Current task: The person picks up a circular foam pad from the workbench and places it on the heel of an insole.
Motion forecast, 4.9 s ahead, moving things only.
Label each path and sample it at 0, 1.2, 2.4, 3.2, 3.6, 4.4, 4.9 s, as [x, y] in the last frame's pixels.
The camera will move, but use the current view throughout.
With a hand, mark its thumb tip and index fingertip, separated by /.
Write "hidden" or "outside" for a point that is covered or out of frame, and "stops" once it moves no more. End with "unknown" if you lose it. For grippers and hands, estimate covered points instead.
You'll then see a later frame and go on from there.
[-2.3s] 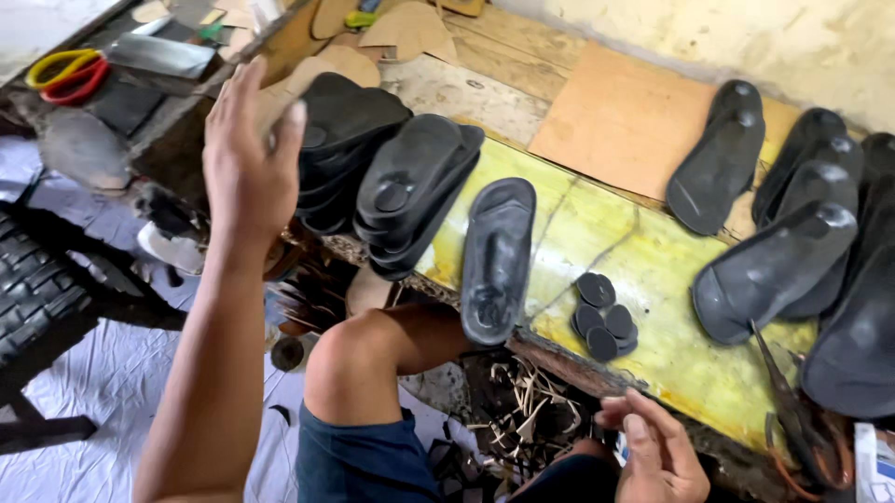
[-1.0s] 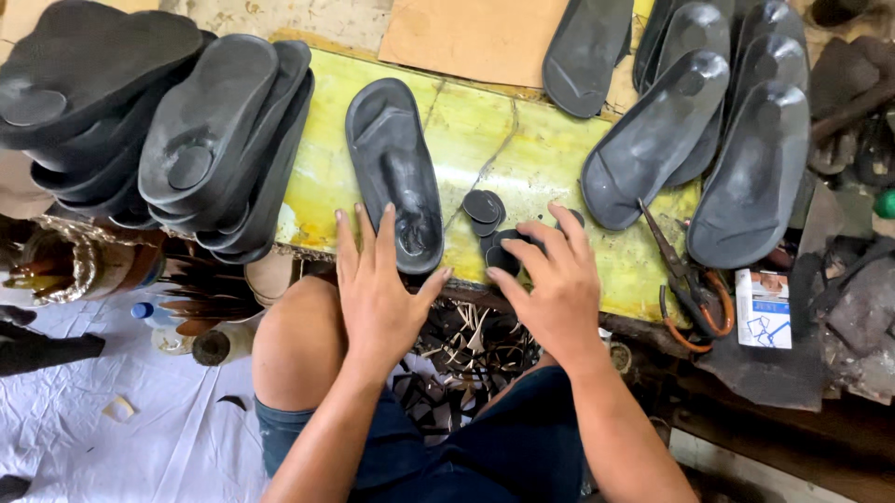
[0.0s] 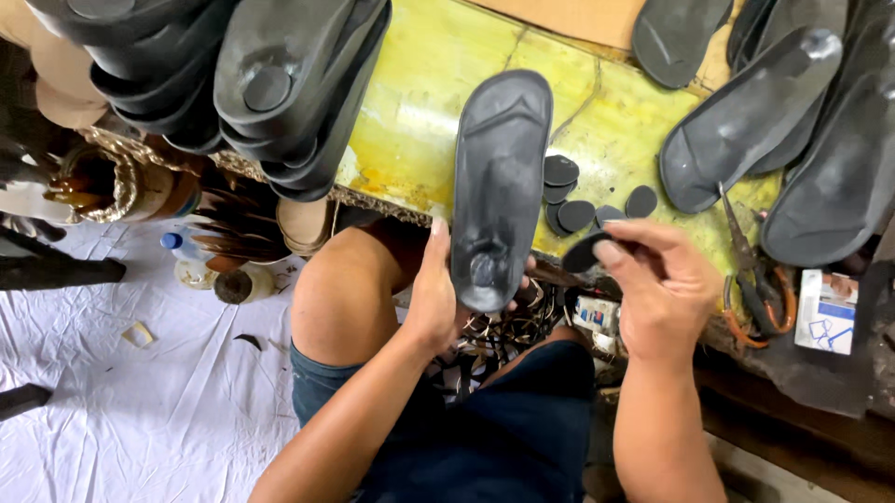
black foam insole: [499, 189] [514, 151] [507, 135] [505, 142] [499, 144] [570, 118] outside
round black foam pad: [585, 253] [472, 255] [464, 243] [482, 241] [490, 241] hidden hidden
left hand: [442, 218]/[513, 237] [436, 211]/[471, 202] [438, 194]/[481, 168] [429, 195]/[473, 180] [438, 200]/[487, 189] [458, 199]/[479, 166] outside
right hand: [605, 243]/[619, 230] [487, 233]/[490, 234] [480, 216]/[483, 217] [573, 214]/[574, 204] [478, 235]/[521, 168] [570, 229]/[548, 195] [684, 262]/[680, 243]

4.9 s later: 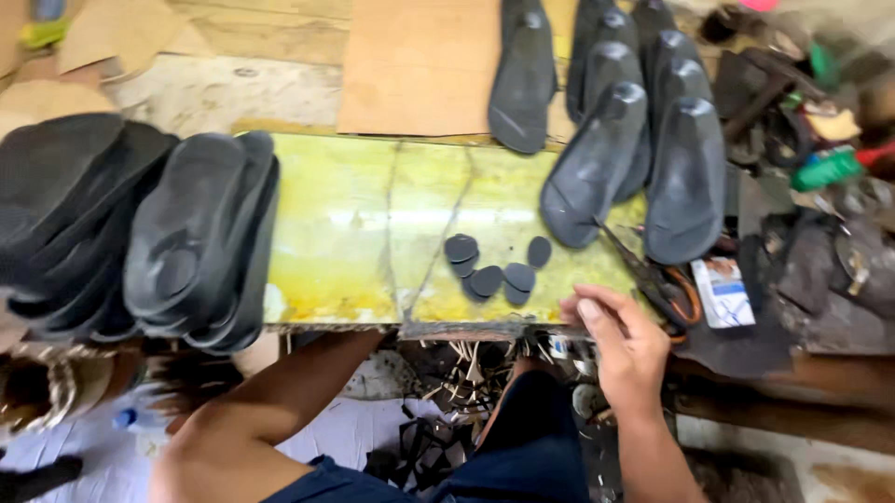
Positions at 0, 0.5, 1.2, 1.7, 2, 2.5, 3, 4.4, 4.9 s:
black foam insole: [522, 80] [520, 83] [498, 203] [359, 212] [351, 225] [521, 325] [577, 364] [574, 311] [573, 306]
black foam insole: hidden outside [515, 227] [407, 274] stops
round black foam pad: hidden hidden hidden hidden hidden [589, 353] [620, 381] [569, 401] [564, 394]
right hand: [582, 300]/[576, 284] [511, 68]/[557, 31] [514, 171]/[448, 128] [519, 271]/[515, 258] [472, 252]/[483, 238] [605, 355]/[601, 349] [640, 389]/[640, 385] [570, 387]/[568, 380] [566, 379]/[563, 374]

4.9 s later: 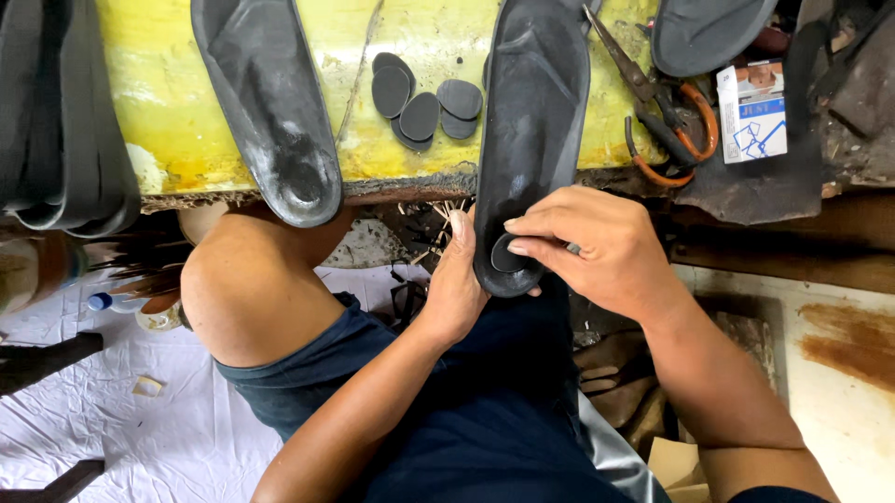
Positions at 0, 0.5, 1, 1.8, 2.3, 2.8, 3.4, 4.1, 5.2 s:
black foam insole: [533, 140] [508, 118] [489, 84] [475, 83] [253, 73] outside outside stops
black foam insole: [268, 95] [268, 95] [268, 95] [268, 95] [268, 95] [268, 95] [268, 95] [294, 101] [339, 161]
round black foam pad: [509, 253] [496, 234] [472, 224] [350, 186] [270, 162] [8, 163] outside stops
round black foam pad: hidden hidden hidden hidden hidden hidden hidden [391, 60] [350, 260]
left hand: [459, 220]/[511, 190] [458, 212]/[502, 185] [443, 196]/[451, 140] [452, 208]/[450, 161] [246, 154]/[191, 96] [101, 162]/outside [303, 221]/[231, 163] [317, 227]/[329, 215] [286, 229]/[360, 205]
right hand: [513, 235]/[508, 228] [636, 196]/[666, 152] [472, 190]/[530, 111] [480, 188]/[497, 142] [529, 136]/[528, 104] [486, 175]/[478, 153] [392, 107]/[393, 58] [403, 79]/[399, 52] [333, 248]/[327, 246]

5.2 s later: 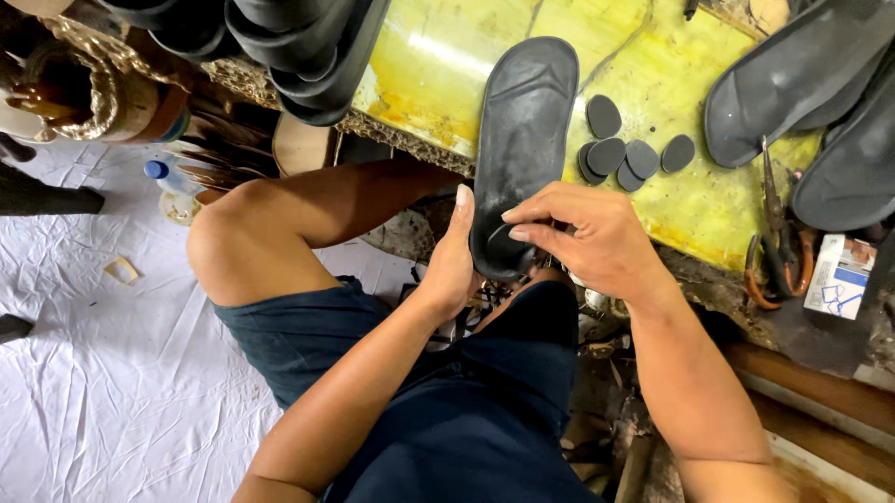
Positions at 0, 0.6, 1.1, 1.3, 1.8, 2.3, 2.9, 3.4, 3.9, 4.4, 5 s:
black foam insole: [520, 154] [525, 151] [522, 153] [523, 153] [521, 153] [518, 158] [533, 160] outside outside stops
black foam insole: [797, 77] [797, 77] [797, 77] [797, 77] [797, 77] [797, 77] [797, 77] [797, 77] [796, 57] [786, 37] [761, 36]
round black foam pad: [509, 240] [509, 240] [504, 244] [505, 245] [506, 240] [506, 245] [406, 118] outside outside stops
left hand: [470, 189]/[505, 198] [465, 198]/[494, 199] [460, 204]/[498, 202] [462, 206]/[501, 205] [466, 194]/[519, 205] [497, 221]/[507, 205] [505, 248]/[517, 220] outside [143, 4]/outside [579, 164]/[579, 127] [597, 156]/[605, 121]
right hand: [510, 224]/[507, 220] [511, 221]/[508, 221] [504, 224]/[501, 224] [507, 219]/[500, 219] [526, 246]/[521, 217] [533, 227]/[546, 209] [512, 243]/[537, 221] [664, 208]/[664, 175] [812, 71]/[882, 52] [833, 1]/outside outside

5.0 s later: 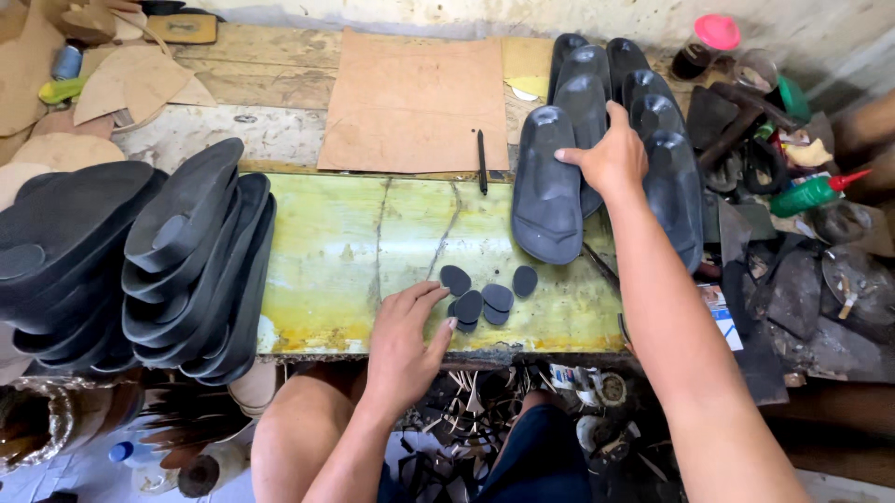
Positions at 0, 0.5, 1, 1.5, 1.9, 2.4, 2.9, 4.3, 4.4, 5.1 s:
black foam insole: [547, 183] [545, 178] [534, 171] [476, 260] [438, 267] [433, 257] [414, 250] [435, 270] stops
black foam insole: [580, 105] [571, 105] [539, 97] [413, 210] [353, 207] [334, 229] stops
round black foam pad: hidden hidden hidden hidden hidden hidden hidden [507, 301] [484, 302] [439, 355]
left hand: [451, 321]/[448, 293] [422, 323]/[424, 296] [425, 305]/[429, 280] [430, 244]/[396, 133] [349, 234]/[310, 203] [423, 304]/[407, 231] [395, 275]/[364, 238] [419, 313]/[411, 275] [413, 308]/[407, 273] [411, 306]/[409, 271]
right hand: [560, 155]/[611, 103] [558, 153]/[594, 122] [557, 144]/[574, 99] [454, 213]/[395, 166] [419, 162]/[413, 109] [531, 298]/[530, 277] [445, 310]/[440, 294] [512, 308]/[526, 277] [497, 308]/[496, 290] [449, 341]/[438, 337]

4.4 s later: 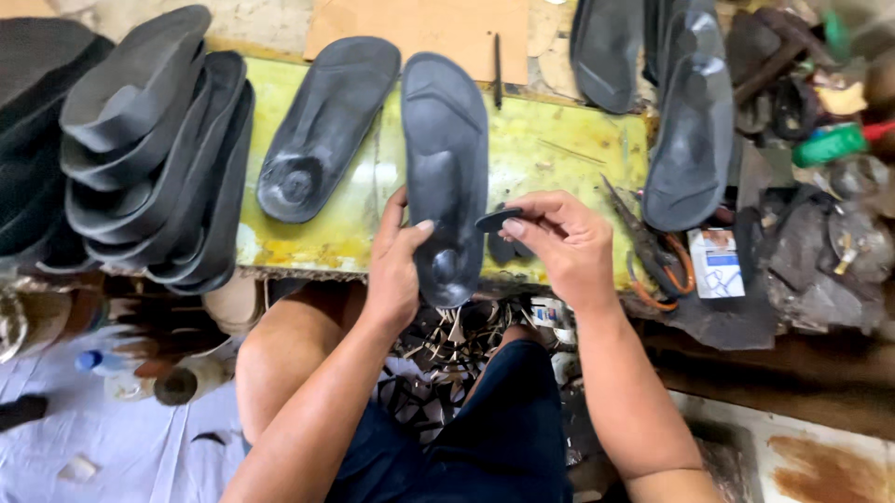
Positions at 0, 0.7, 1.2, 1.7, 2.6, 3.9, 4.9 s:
black foam insole: [445, 177] [451, 173] [451, 172] [449, 170] [441, 173] [445, 168] [439, 123]
round black foam pad: [498, 219] [446, 272] [445, 271] [445, 271] [442, 268] hidden [426, 184]
left hand: [414, 224]/[407, 185] [412, 221]/[412, 182] [410, 221]/[409, 182] [407, 222]/[407, 181] [401, 221]/[400, 184] [418, 222]/[413, 170] [310, 128]/[306, 112]
right hand: [511, 227]/[513, 206] [457, 258]/[446, 252] [452, 255]/[442, 253] [452, 248]/[444, 248] [457, 273]/[449, 246] [458, 240]/[498, 195] [549, 208]/[547, 193]

